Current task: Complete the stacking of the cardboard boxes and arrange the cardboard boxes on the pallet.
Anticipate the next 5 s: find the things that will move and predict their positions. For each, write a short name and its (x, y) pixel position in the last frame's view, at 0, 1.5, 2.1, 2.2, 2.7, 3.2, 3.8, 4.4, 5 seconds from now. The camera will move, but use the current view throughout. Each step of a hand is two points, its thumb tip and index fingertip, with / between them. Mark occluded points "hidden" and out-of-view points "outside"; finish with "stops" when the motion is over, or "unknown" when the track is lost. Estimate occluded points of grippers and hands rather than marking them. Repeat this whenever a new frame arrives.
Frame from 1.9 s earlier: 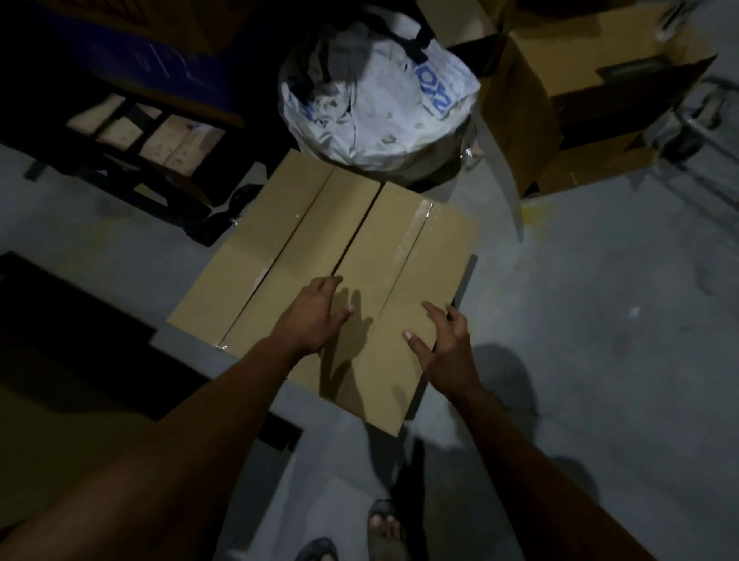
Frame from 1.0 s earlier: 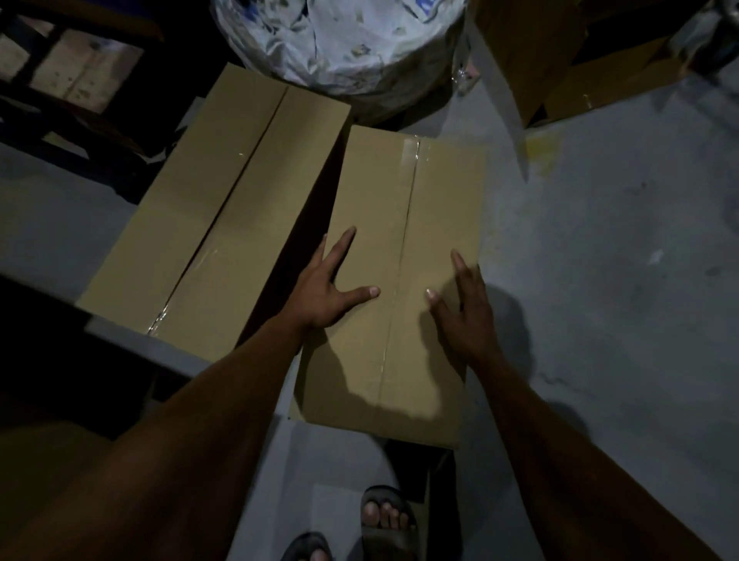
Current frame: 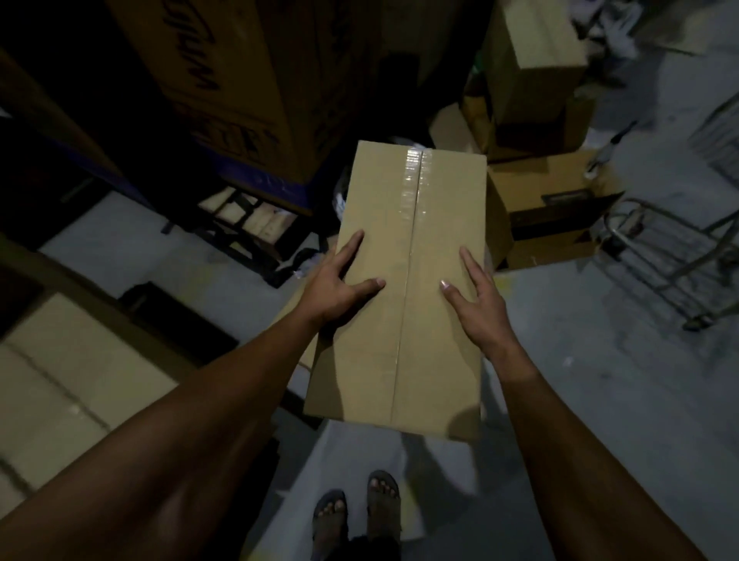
long taped cardboard box: (406, 283) outside outside outside outside outside outside outside outside
right hand: (443, 281)/(464, 244) outside outside outside outside outside outside outside (241, 392)/(244, 351)

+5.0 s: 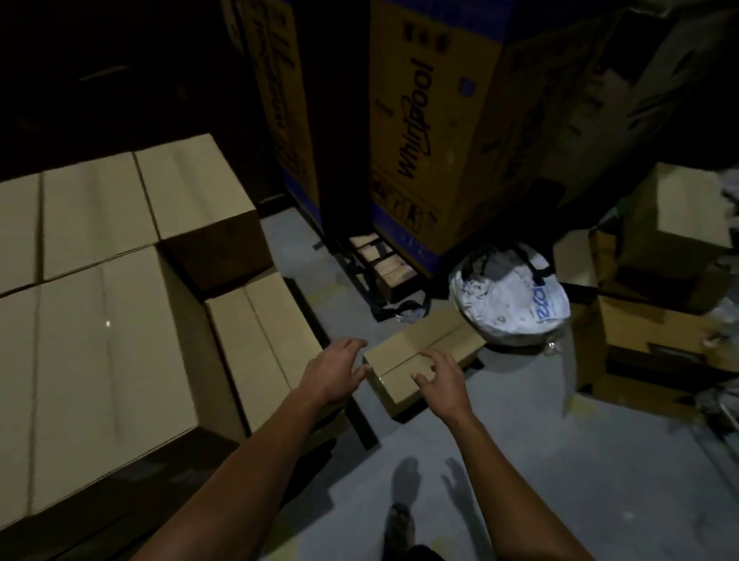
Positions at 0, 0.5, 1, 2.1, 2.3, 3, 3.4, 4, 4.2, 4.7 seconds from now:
long taped cardboard box: (423, 350) (423, 350) (423, 350) (420, 364) (420, 362) (421, 326) (425, 277) (332, 274) (293, 285) (247, 301)
left hand: (370, 365)/(364, 342) (409, 325)/(401, 311) (414, 318)/(408, 309) (409, 348)/(396, 334) (414, 355)/(403, 335) (411, 318)/(396, 296) (409, 267)/(386, 241) (306, 260)/(266, 238) (267, 272)/(226, 252) (211, 287)/(181, 276)
right hand: (413, 376)/(420, 355) (444, 344)/(450, 329) (438, 333)/(445, 323) (436, 363)/(453, 351) (434, 362)/(446, 350) (441, 321)/(449, 304) (449, 267)/(456, 245) (356, 245)/(357, 217) (318, 255)/(320, 229) (271, 271)/(272, 248)

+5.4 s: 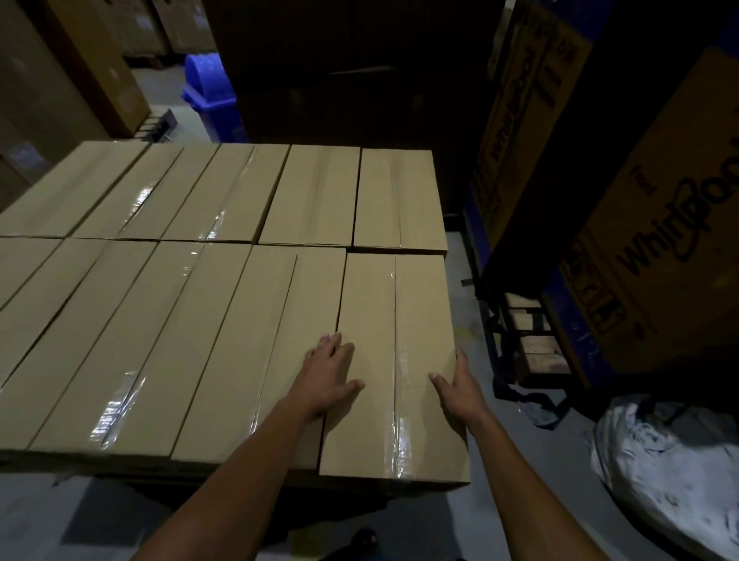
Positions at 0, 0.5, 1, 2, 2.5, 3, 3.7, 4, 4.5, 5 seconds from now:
long taped cardboard box: (395, 356) (394, 351) (393, 339) (404, 330) (414, 353) stops
left hand: (363, 380)/(349, 341) (355, 483)/(340, 395) (326, 476)/(336, 403) (308, 476)/(317, 428) outside/(301, 524) outside/(336, 545) (352, 517)/(342, 503) (351, 520)/(340, 507) (357, 513)/(345, 499) (357, 517)/(348, 518)
right hand: (432, 375)/(455, 346) (422, 431)/(455, 389) (423, 453)/(464, 414) (411, 485)/(420, 444) outside/(412, 541) outside/(411, 554) (402, 510)/(424, 493) (404, 512)/(422, 495) (416, 503)/(427, 491) (419, 506)/(426, 499)

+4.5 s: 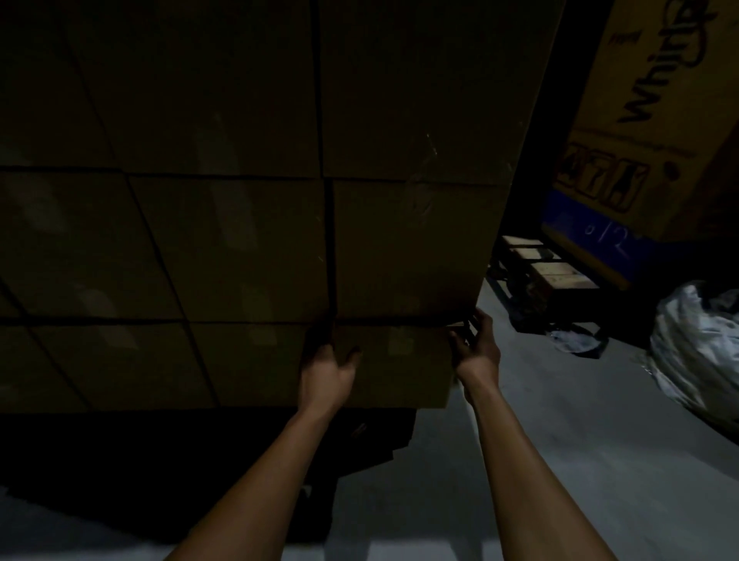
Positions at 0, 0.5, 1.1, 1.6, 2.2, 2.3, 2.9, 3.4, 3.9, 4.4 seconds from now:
left hand: (358, 349)/(335, 349) (359, 351)/(344, 363) (362, 361)/(360, 378) (328, 306)/(314, 286) (310, 191)/(305, 176) (309, 194)/(306, 180) (263, 198)/(254, 187) (185, 201)/(178, 190) (109, 221)/(105, 213) (65, 190)/(63, 194)
right hand: (455, 334)/(470, 309) (461, 335)/(470, 317) (461, 334)/(464, 322) (464, 272)/(492, 259) (510, 188)/(519, 178) (512, 190)/(519, 179) (384, 201)/(400, 174) (352, 187)/(346, 191) (359, 208)/(344, 210) (179, 190)/(172, 198)

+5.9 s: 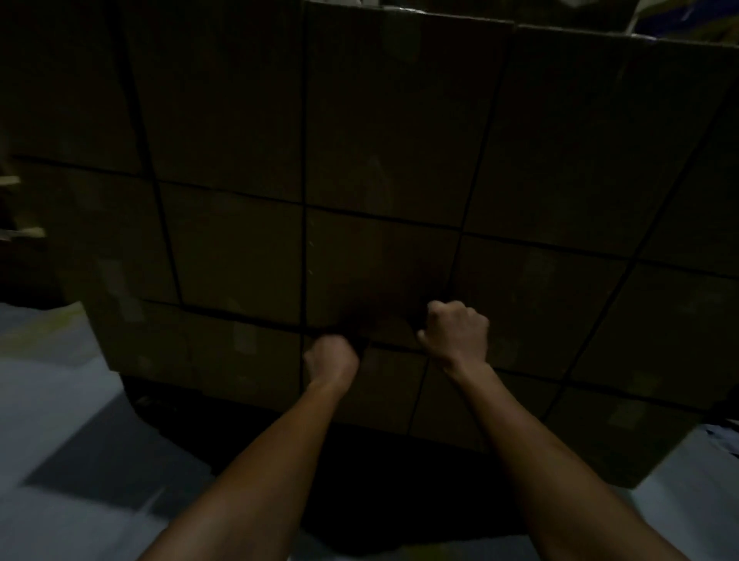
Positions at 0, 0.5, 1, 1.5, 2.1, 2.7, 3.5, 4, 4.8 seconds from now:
left hand: (337, 348)/(340, 355) (276, 337)/(271, 337) (276, 345)/(270, 341) (276, 202)/(267, 201) (197, 287)/(194, 282) (203, 336)/(197, 340) (162, 231)/(158, 215) (162, 240)/(162, 231) (190, 326)/(184, 329)
right hand: (426, 321)/(431, 325) (363, 308)/(365, 285) (354, 311)/(359, 274) (345, 256)/(342, 206) (288, 295)/(270, 253) (218, 301)/(204, 275) (197, 246)/(174, 199) (193, 245)/(173, 196) (203, 271)/(183, 233)

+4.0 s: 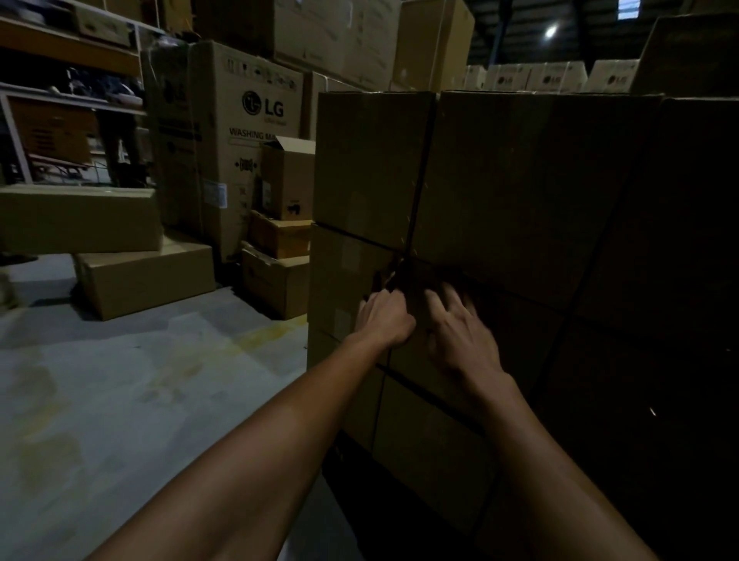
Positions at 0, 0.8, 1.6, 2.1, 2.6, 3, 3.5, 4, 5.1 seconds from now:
left hand: (403, 316)/(402, 306) (395, 401)/(386, 398) (370, 215)/(361, 206) (394, 2)/(387, 4) outside/(433, 12) (440, 62)/(459, 66) (438, 57)/(455, 58) (452, 57)/(462, 55) (675, 62)/(708, 55)
right hand: (435, 332)/(430, 281) (434, 359)/(424, 315) (413, 285)/(401, 223) (458, 47)/(447, 11) (504, 79)/(483, 59) (494, 107)/(483, 71) (481, 105)/(478, 79) (496, 82)/(491, 68) outside/(736, 64)

